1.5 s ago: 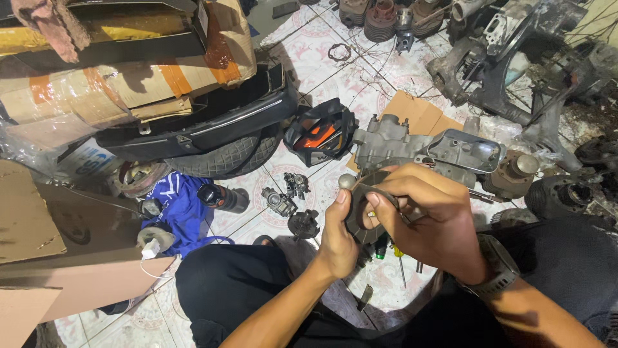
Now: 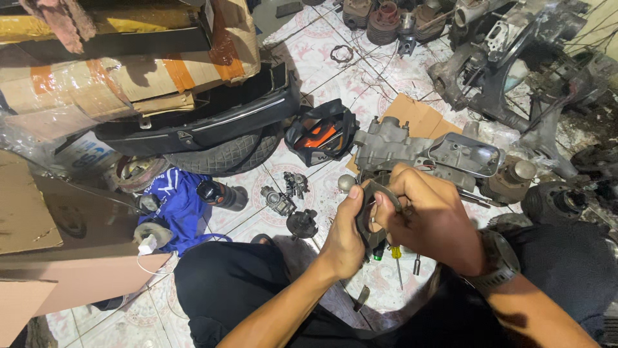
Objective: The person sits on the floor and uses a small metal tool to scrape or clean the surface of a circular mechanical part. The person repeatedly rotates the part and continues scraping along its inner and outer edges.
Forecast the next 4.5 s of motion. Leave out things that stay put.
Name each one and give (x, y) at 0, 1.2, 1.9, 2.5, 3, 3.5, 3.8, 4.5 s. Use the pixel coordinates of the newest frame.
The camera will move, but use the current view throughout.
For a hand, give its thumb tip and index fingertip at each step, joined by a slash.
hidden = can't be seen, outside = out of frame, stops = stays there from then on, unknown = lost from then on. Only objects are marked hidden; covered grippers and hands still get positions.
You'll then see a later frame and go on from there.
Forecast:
small gray piece of sandpaper: (384, 194) (386, 193) (386, 192) (385, 194) (443, 168) (424, 176) (412, 181) (389, 190)
left hand: (355, 190)/(387, 218) (369, 194)/(382, 219) (365, 193)/(381, 217) (367, 196)/(382, 223) (355, 193)/(403, 194) (350, 187)/(408, 199) (347, 186)/(403, 187) (351, 196)/(404, 196)
right hand: (381, 199)/(399, 210) (383, 197)/(401, 203) (381, 197)/(397, 203) (380, 200)/(397, 206) (432, 174)/(435, 181) (397, 230)/(381, 211) (398, 213)/(375, 193) (387, 203)/(394, 201)

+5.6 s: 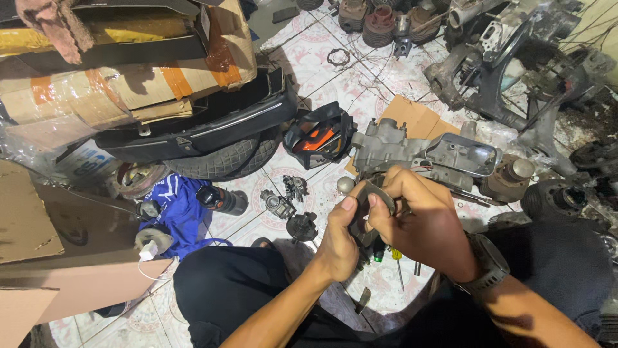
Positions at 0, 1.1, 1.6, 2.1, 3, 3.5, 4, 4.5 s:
small gray piece of sandpaper: (379, 195) (382, 197) (386, 200) (388, 196) (388, 198) (390, 199) (389, 199) (430, 206)
left hand: (352, 202)/(383, 212) (359, 204)/(379, 220) (360, 206)/(382, 225) (365, 205)/(385, 228) (364, 205)/(387, 225) (364, 207)/(390, 221) (364, 204)/(385, 229) (343, 195)/(405, 193)
right hand: (373, 200)/(392, 212) (373, 205)/(396, 214) (378, 207)/(401, 216) (376, 204)/(404, 214) (381, 206)/(403, 213) (384, 206)/(405, 213) (379, 205)/(404, 213) (417, 211)/(424, 217)

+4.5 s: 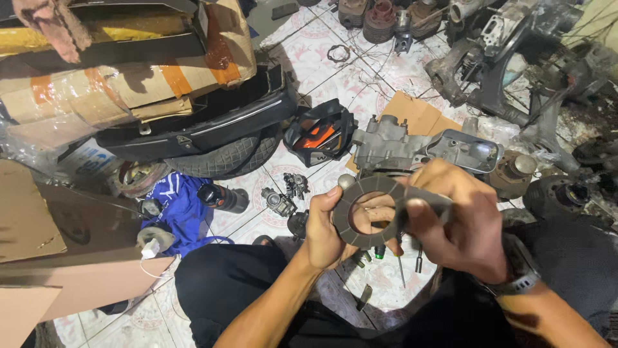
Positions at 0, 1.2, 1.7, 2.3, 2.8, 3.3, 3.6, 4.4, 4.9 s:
small gray piece of sandpaper: (428, 203) (452, 180) (390, 201) (379, 199) (377, 188) (377, 191) (379, 191) (382, 198) (385, 200)
left hand: (341, 193)/(403, 189) (343, 195)/(405, 180) (349, 195)/(397, 211) (352, 193)/(391, 224) (348, 191)/(386, 190) (348, 189)/(398, 199) (350, 193)/(401, 211) (354, 195)/(384, 233) (359, 197)/(384, 227)
right hand: (415, 208)/(422, 214) (439, 186)/(441, 183) (383, 210)/(387, 215) (375, 204)/(384, 212) (379, 197)/(386, 195) (376, 196)/(384, 203) (378, 198)/(388, 209) (375, 206)/(395, 214) (381, 204)/(402, 219)

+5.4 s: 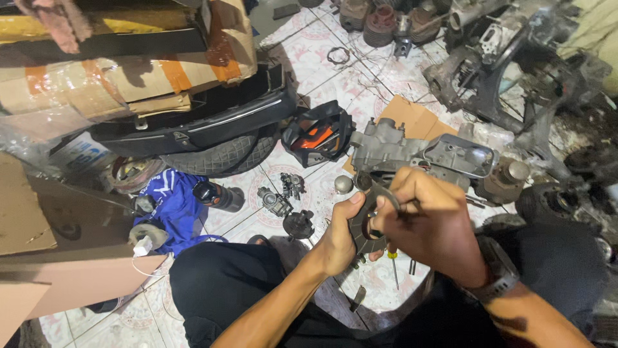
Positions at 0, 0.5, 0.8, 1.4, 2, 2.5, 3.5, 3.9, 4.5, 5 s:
grooved ring-shaped clutch disc: (373, 220) (374, 220) (375, 220) (378, 221) (378, 222) (377, 220) (386, 223) (394, 223) (395, 219) (394, 204)
small gray piece of sandpaper: (385, 197) (388, 195) (388, 199) (393, 196) (394, 194) (392, 196) (427, 157) (414, 156) (419, 150) (456, 150)
left hand: (359, 197)/(382, 220) (360, 197)/(384, 224) (362, 198)/(388, 228) (365, 198)/(390, 219) (366, 200)/(387, 225) (364, 200)/(389, 217) (362, 197)/(411, 211) (364, 193)/(411, 223) (338, 171)/(381, 182) (379, 196)/(391, 199)
right hand: (378, 206)/(402, 217) (385, 204)/(406, 216) (382, 208)/(407, 221) (383, 205)/(412, 217) (383, 203)/(414, 214) (386, 203)/(413, 216) (420, 167)/(438, 171) (410, 168)/(424, 172) (412, 159)/(425, 166) (450, 157)/(463, 161)

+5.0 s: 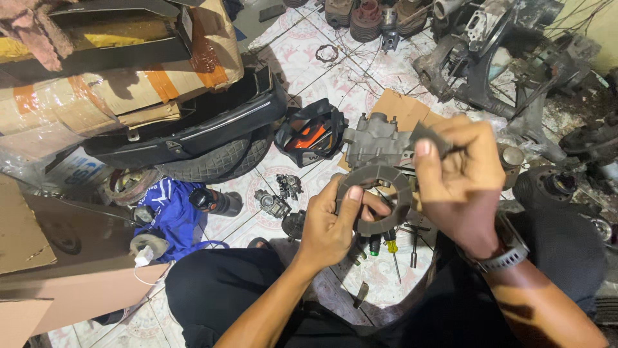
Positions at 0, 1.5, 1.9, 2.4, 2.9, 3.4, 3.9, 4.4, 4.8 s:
grooved ring-shaped clutch disc: (375, 199) (361, 208) stops
small gray piece of sandpaper: (430, 141) (374, 188) (372, 186) (374, 186) (373, 186) (376, 186) (393, 173) (378, 179) (376, 183)
left hand: (358, 193)/(372, 194) (355, 204)/(362, 190) (353, 206)/(360, 189) (355, 205)/(364, 192) (354, 204)/(362, 189) (356, 205)/(365, 190) stops
right hand: (424, 149)/(438, 151) (369, 195)/(393, 206) (368, 195)/(394, 207) (369, 194)/(396, 208) (367, 195)/(396, 207) (372, 192)/(396, 206) (386, 178)/(399, 192) (374, 187)/(396, 201) (372, 192)/(396, 205)

